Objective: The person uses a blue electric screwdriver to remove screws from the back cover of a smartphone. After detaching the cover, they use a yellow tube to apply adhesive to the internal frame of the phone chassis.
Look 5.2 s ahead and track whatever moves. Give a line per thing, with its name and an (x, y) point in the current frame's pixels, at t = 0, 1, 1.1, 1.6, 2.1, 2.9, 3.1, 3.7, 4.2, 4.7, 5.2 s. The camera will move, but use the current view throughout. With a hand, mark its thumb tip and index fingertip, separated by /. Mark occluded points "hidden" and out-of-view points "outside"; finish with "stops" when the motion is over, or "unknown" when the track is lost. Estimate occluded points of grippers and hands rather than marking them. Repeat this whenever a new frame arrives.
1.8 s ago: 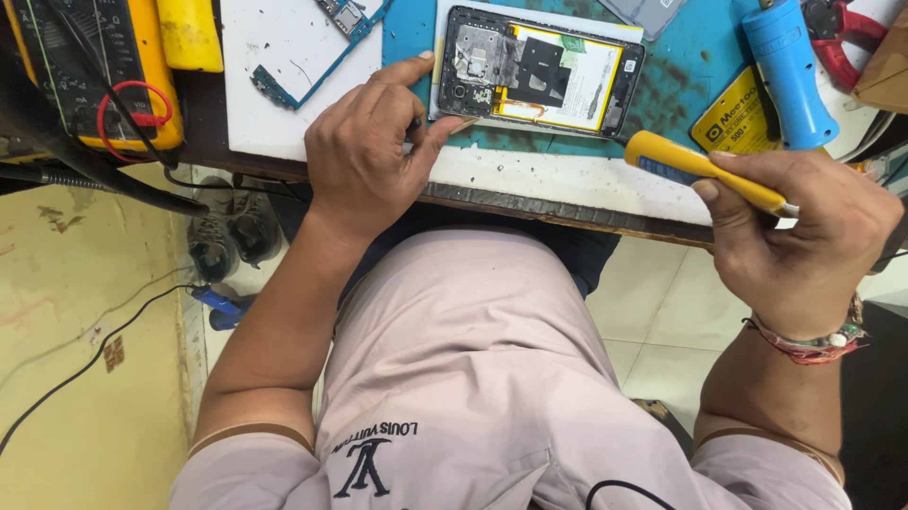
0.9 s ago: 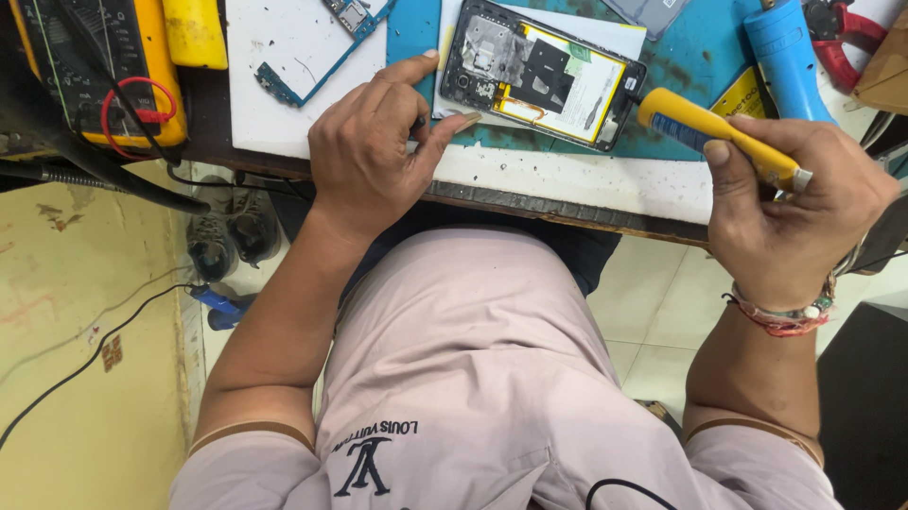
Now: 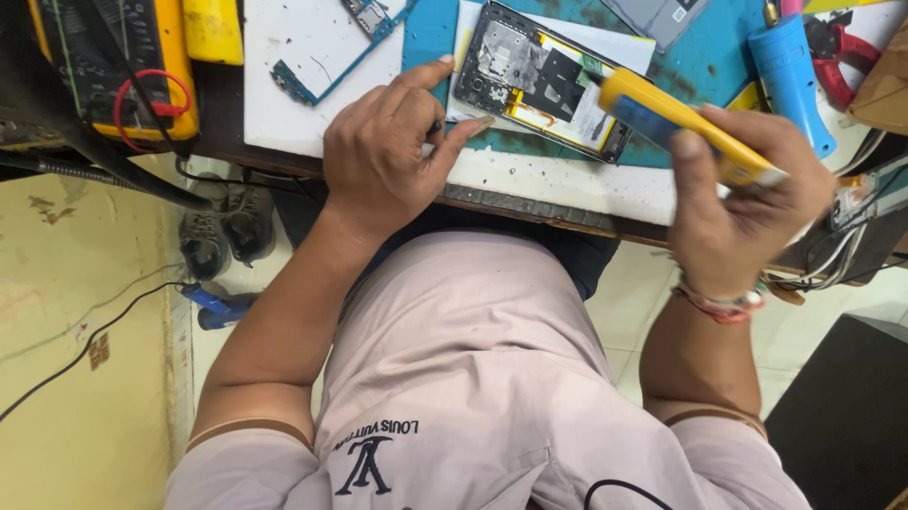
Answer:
yellow adhesive tube: (681, 127) (601, 74) (593, 70) (548, 79) (539, 117) (581, 134) (583, 130) (599, 119) (612, 97) (617, 81) (596, 66)
right hand: (690, 133)/(706, 125) (604, 72)/(622, 70) (597, 68)/(616, 63) (550, 77)/(572, 69) (541, 115)/(559, 106) (582, 126)/(601, 122) (586, 121)/(605, 120) (599, 112)/(619, 110) (611, 88)/(632, 82) (619, 80)/(634, 70) (591, 58)/(613, 55)

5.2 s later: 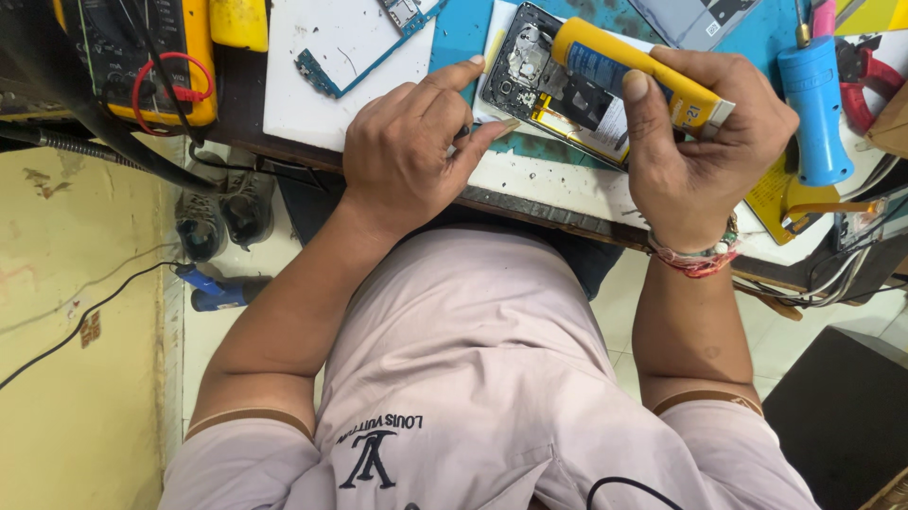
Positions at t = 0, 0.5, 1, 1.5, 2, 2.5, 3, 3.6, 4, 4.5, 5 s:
yellow adhesive tube: (638, 76) (607, 86) (595, 107) (586, 131) (591, 184) (560, 196) (559, 200) (542, 227) (543, 231) (532, 240) (565, 231)
small black tube cap: (464, 130) (464, 130) (466, 129) (465, 128) (463, 133) (462, 141) (463, 146) (449, 135) (456, 131) (451, 122) (446, 114)
left hand: (505, 129)/(448, 138) (505, 128)/(448, 136) (502, 128)/(448, 137) (506, 129)/(449, 137) (349, 84)/(407, 115) (418, 105)/(476, 144) (424, 111)/(477, 150) (410, 103)/(460, 142) (421, 107)/(468, 139) (432, 112)/(483, 108) (416, 107)/(471, 66)
right hand: (635, 68)/(656, 67) (612, 81)/(631, 77) (599, 101)/(618, 96) (585, 121)/(607, 118) (650, 182)/(619, 159) (619, 189)/(589, 169) (617, 195)/(589, 175) (556, 251)/(574, 226) (533, 257)/(564, 240) (517, 257)/(545, 262) (586, 257)/(603, 224)

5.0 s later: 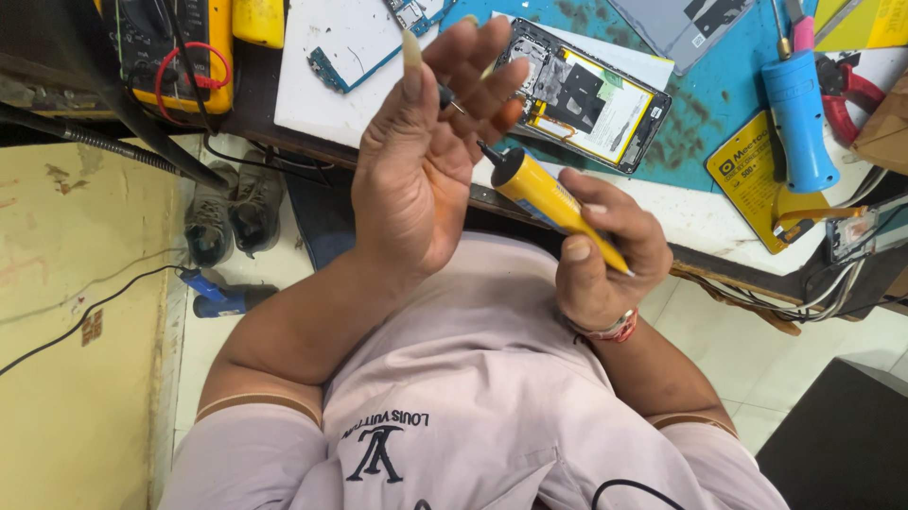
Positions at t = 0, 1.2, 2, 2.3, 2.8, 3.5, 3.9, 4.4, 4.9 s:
yellow adhesive tube: (553, 204) (548, 205) outside outside stops
phone back cover: (678, 24) (678, 24) (667, 14) (757, 21) (783, 63) (486, 202) (824, 130) (806, 121) (676, 281)
left hand: (417, 88)/(467, 54) (471, 124)/(518, 105) (420, 61)/outside (443, 98)/(436, 62) (403, 54)/(405, 3) (470, 298)/(513, 40) (621, 372)/(661, 280) (641, 399)/(698, 221) (688, 331)/(806, 165)
right hand: (576, 240)/(592, 209) (550, 246)/(578, 222) (667, 46)/outside outside (896, 76)/(822, 6) (508, 278)/(493, 168) (869, 220)/(797, 101) outside/(819, 74) (736, 265)/(711, 132)

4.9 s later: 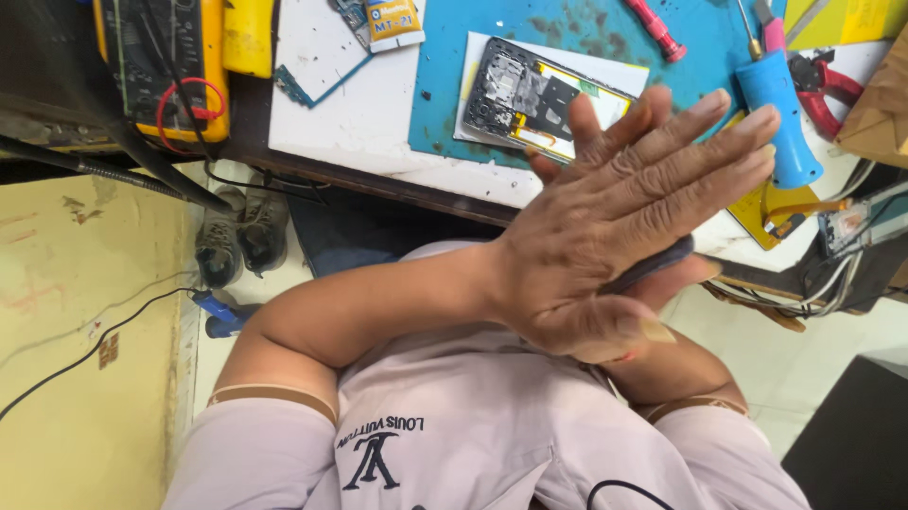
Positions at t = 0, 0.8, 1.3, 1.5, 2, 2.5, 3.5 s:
phone back cover: (650, 265) (764, 136) (765, 200) (721, 200) (707, 200) (681, 134) (536, 67)
left hand: (664, 314)/(767, 143) (680, 320)/(739, 193) (629, 342)/(646, 163) (604, 301)/(624, 171) (581, 273)/(612, 172) (584, 253)/(603, 151) (468, 137)/(457, 105)
right hand: (697, 243)/(674, 117) (795, 240)/(786, 114) (857, 295)/outside (754, 276)/(861, 117) (665, 227)/(719, 156) (663, 237)/(711, 101) (518, 136)/(514, 69)

